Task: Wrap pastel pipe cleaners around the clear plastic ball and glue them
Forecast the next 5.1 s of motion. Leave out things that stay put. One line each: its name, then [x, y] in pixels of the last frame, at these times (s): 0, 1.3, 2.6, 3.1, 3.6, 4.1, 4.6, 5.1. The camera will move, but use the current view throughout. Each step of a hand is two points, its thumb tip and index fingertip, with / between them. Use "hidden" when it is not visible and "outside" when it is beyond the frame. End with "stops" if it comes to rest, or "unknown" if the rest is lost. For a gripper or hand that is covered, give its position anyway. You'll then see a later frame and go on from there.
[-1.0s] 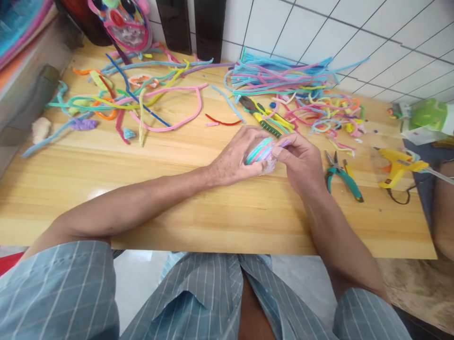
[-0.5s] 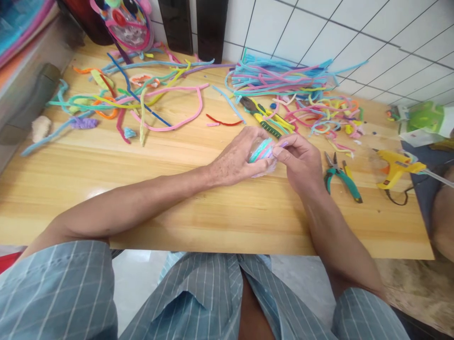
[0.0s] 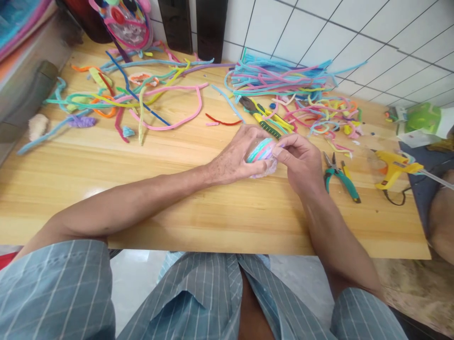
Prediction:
left hand: [273, 166]/[271, 143] [270, 167]/[274, 137] [268, 168]/[272, 138] [267, 167]/[271, 138] [267, 165]/[269, 138] [265, 162]/[266, 139] stops
right hand: [269, 149]/[276, 149] [268, 152]/[275, 154] [270, 153]/[272, 158] [267, 153]/[275, 148] [266, 151]/[271, 146] [271, 150]/[271, 148] stops

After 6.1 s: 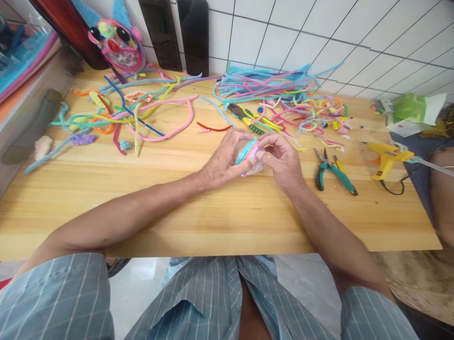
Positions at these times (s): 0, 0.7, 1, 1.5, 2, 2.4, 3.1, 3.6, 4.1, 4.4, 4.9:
yellow hot glue gun: [387, 155] [387, 155] [387, 155] [387, 155] [387, 155] [390, 155] [367, 132] [306, 159] [297, 163] [302, 159] [297, 161]
left hand: [254, 162]/[255, 141] [252, 150]/[247, 136] [252, 150]/[246, 135] [250, 151]/[248, 134] [251, 160]/[248, 136] [252, 164]/[253, 138] [251, 159]/[250, 131] stops
right hand: [256, 155]/[257, 148] [244, 168]/[251, 140] [245, 168]/[249, 140] [246, 166]/[250, 140] [352, 176]/[368, 177] [372, 167]/[397, 167] [334, 144]/[338, 139] [290, 169]/[287, 169] [283, 172]/[280, 173] [286, 168]/[282, 169] [283, 169]/[278, 171]

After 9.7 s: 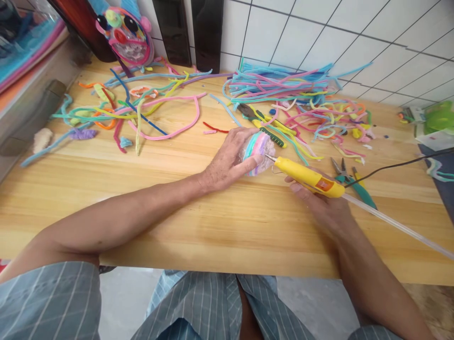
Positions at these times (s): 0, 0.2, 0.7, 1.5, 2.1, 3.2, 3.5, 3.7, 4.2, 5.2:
left hand: [258, 161]/[262, 132] [259, 161]/[262, 133] [260, 162]/[263, 132] [261, 162]/[263, 133] [261, 163]/[264, 133] [260, 163]/[263, 134] [261, 165]/[265, 135] [260, 165]/[265, 135] [260, 164]/[264, 135] [263, 171]/[265, 138]

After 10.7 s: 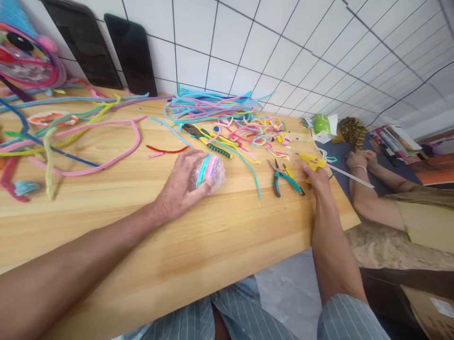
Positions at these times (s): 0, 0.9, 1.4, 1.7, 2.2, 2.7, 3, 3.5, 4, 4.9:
small yellow craft knife: hidden hidden [276, 155] [234, 178] [229, 179] [229, 179] [228, 179] [228, 179] [228, 178] [229, 175]
right hand: [304, 163]/[305, 166] [292, 173]/[290, 175] [274, 162]/[275, 160] [232, 178]/[234, 183] [234, 181]/[224, 171] stops

